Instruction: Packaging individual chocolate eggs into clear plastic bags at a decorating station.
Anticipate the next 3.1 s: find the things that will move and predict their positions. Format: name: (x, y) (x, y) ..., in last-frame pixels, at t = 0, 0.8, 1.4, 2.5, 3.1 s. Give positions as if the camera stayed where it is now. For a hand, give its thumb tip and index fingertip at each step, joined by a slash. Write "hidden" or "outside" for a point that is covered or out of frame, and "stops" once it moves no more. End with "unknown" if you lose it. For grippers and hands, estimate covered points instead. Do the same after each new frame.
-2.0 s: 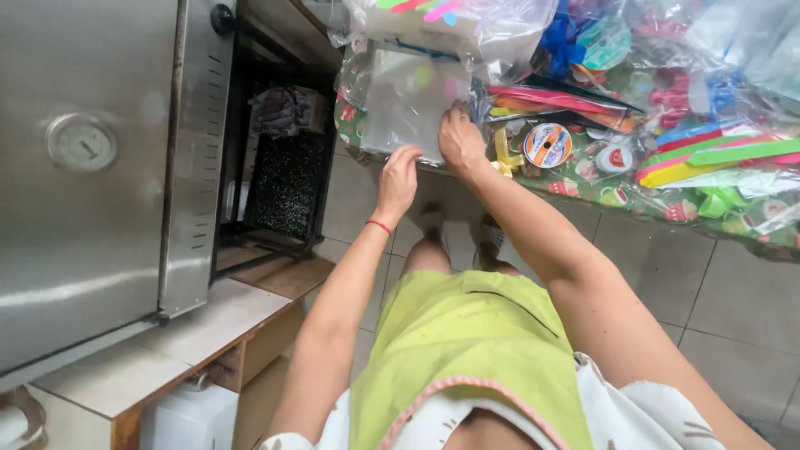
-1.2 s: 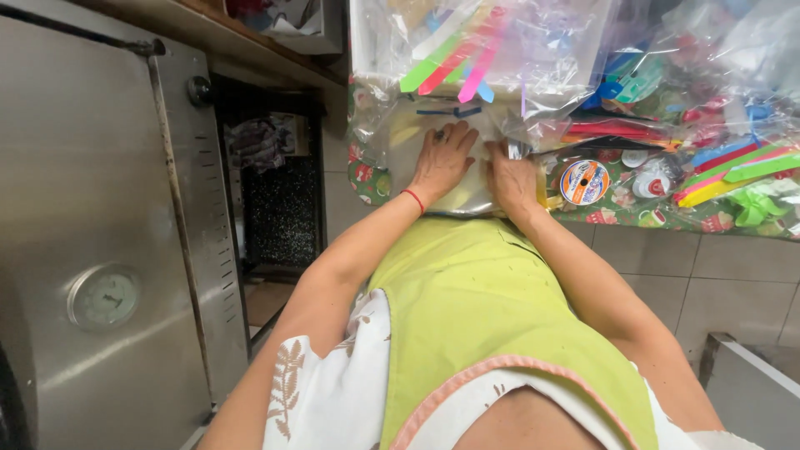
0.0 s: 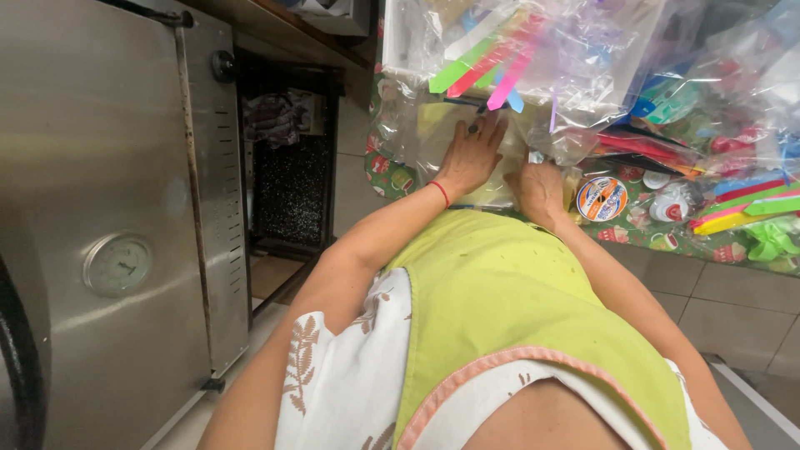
loose bunch of large clear bags: hidden (493, 177) (491, 168) (551, 93) (654, 271)
left hand: (500, 154)/(504, 119) (479, 176)/(485, 159) (478, 178)/(479, 149) (512, 90)/(518, 81) (647, 294)/(657, 273)
right hand: (515, 177)/(519, 180) (508, 190)/(498, 178) (507, 191)/(495, 169) (650, 226)/(573, 185) (591, 378)/(569, 378)

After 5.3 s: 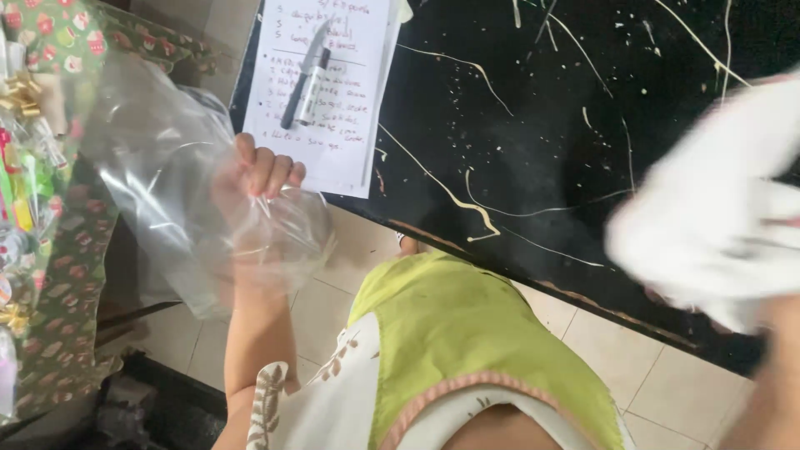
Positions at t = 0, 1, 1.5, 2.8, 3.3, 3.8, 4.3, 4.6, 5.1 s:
loose bunch of large clear bags: (200, 188) (332, 157) (439, 129) (450, 117) stops
large clear plastic bag: hidden hidden hidden (508, 193) (519, 266) (554, 193) (550, 211) (554, 195) (563, 214)
white cloth with floral trim: (712, 206) (526, 148) hidden (699, 114) stops
white-striped chocolate egg: hidden (649, 253) (649, 253) (649, 253) (649, 253) (649, 253) (649, 253) (640, 250) (579, 207)
left hand: (244, 166)/(240, 173) (339, 173)/(351, 165) (420, 116)/(396, 52) (474, 131)/(462, 140) (511, 180)/(500, 214) (514, 185)/(546, 175) (509, 171)/(550, 159) (512, 161)/(556, 143) (568, 166)/(599, 155)
right hand: (710, 216)/(678, 222) (484, 166)/(484, 154) unknown

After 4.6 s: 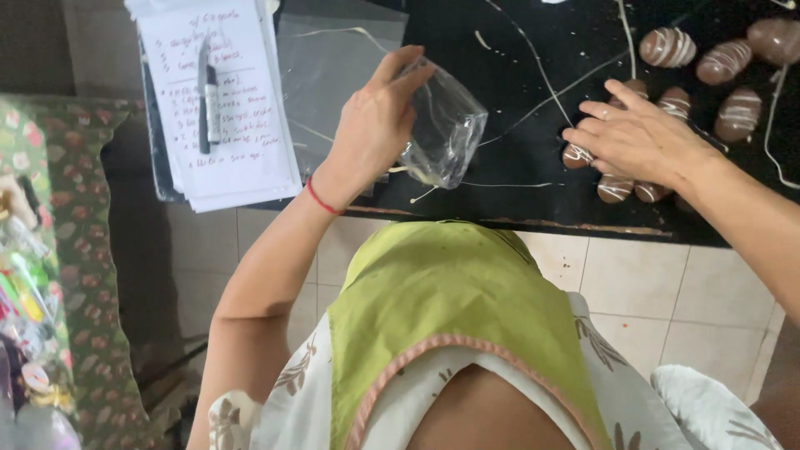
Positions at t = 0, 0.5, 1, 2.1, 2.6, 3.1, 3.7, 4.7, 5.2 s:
large clear plastic bag: (440, 125) (467, 142) (503, 114) (475, 71) (475, 71) (475, 71) (475, 71) hidden hidden
large clear plastic bag: hidden hidden hidden (358, 129) (355, 161) (349, 103) (359, 153) hidden hidden
white-striped chocolate egg: (578, 153) (470, 129) (459, 126) hidden (438, 95) (438, 95) (438, 95) hidden hidden
left hand: (394, 106)/(431, 72) (457, 91)/(482, 69) (532, 58)/(548, 65) (332, 150)/(343, 161) (261, 181)/(319, 153) (290, 139)/(309, 156) (282, 149)/(308, 177) (271, 277)/(250, 259) (183, 389)/(182, 382)
right hand: (596, 149)/(573, 135) (478, 146)/(471, 110) (492, 130)/(478, 97) (423, 158)/(413, 87) (412, 144)/(417, 164) (504, 78)/(495, 81) (553, 44)/outside unknown

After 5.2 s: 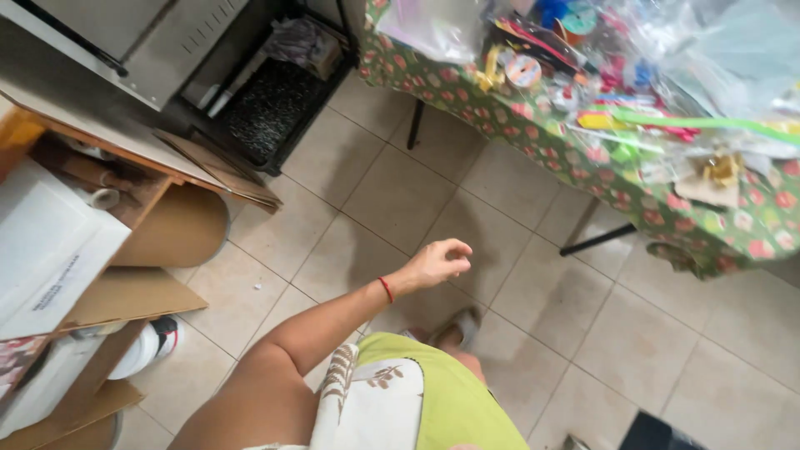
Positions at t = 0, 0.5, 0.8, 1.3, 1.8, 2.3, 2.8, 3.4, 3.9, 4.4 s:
pack of large clear bags: (431, 25) (431, 25) (442, 12) (463, 19) (496, 68) (491, 46) (461, 40) (454, 31) stops
pack of small clear bags: hidden hidden hidden hidden (438, 41) (436, 52) (365, 16) (411, 39) (460, 160) outside
left hand: (470, 265)/(471, 251) (413, 93)/(406, 85) (393, 38)/(385, 26) (461, 24)/(468, 0) (436, 17)/outside (420, 27)/(426, 19) outside (404, 6)/(404, 4) (460, 122)/(455, 129) outside/(502, 449)

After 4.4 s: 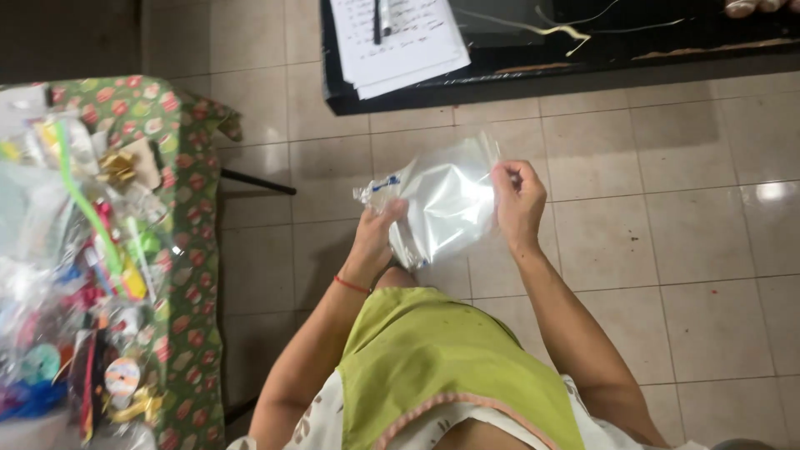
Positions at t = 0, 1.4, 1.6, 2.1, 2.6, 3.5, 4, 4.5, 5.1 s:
pack of small clear bags: (440, 202) (455, 4) stops
left hand: (406, 199)/(403, 200) outside outside outside outside outside outside outside outside
right hand: (494, 169)/(496, 169) outside outside outside outside outside outside outside outside

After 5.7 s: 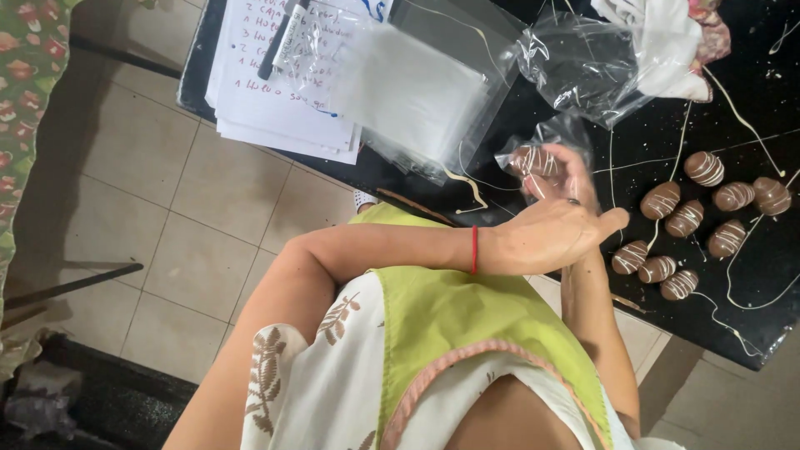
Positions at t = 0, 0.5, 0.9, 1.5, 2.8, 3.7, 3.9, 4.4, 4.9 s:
white-striped chocolate egg: (535, 161) (500, 175) (522, 191) (534, 187) (539, 174) (539, 174) (539, 174) (539, 174) hidden
pack of small clear bags: (398, 85) (398, 85) (398, 85) (398, 85) (399, 94) (420, 103) stops
small clear plastic bag: (550, 156) (560, 213) (556, 209) (565, 164) (570, 141) stops
small clear plastic bag: hidden hidden hidden hidden (448, 118) (567, 264) (608, 271) (600, 265) (605, 221)
left hand: (593, 234)/(607, 229) (602, 199)/(594, 198) (524, 155)/(523, 186) (518, 175)/(515, 170) (413, 105)/(439, 103) (559, 233)/(553, 230) (595, 253)/(592, 257) (614, 254)/(598, 239) (602, 191)/(626, 189)
right hand: (518, 196)/(527, 180) (503, 208)/(511, 174) (514, 214)/(520, 168) (531, 172)/(548, 158) (452, 125)/(457, 134) (599, 243)/(617, 215) (666, 265)/(655, 252) (630, 290)/(634, 276) (613, 268)/(610, 243)

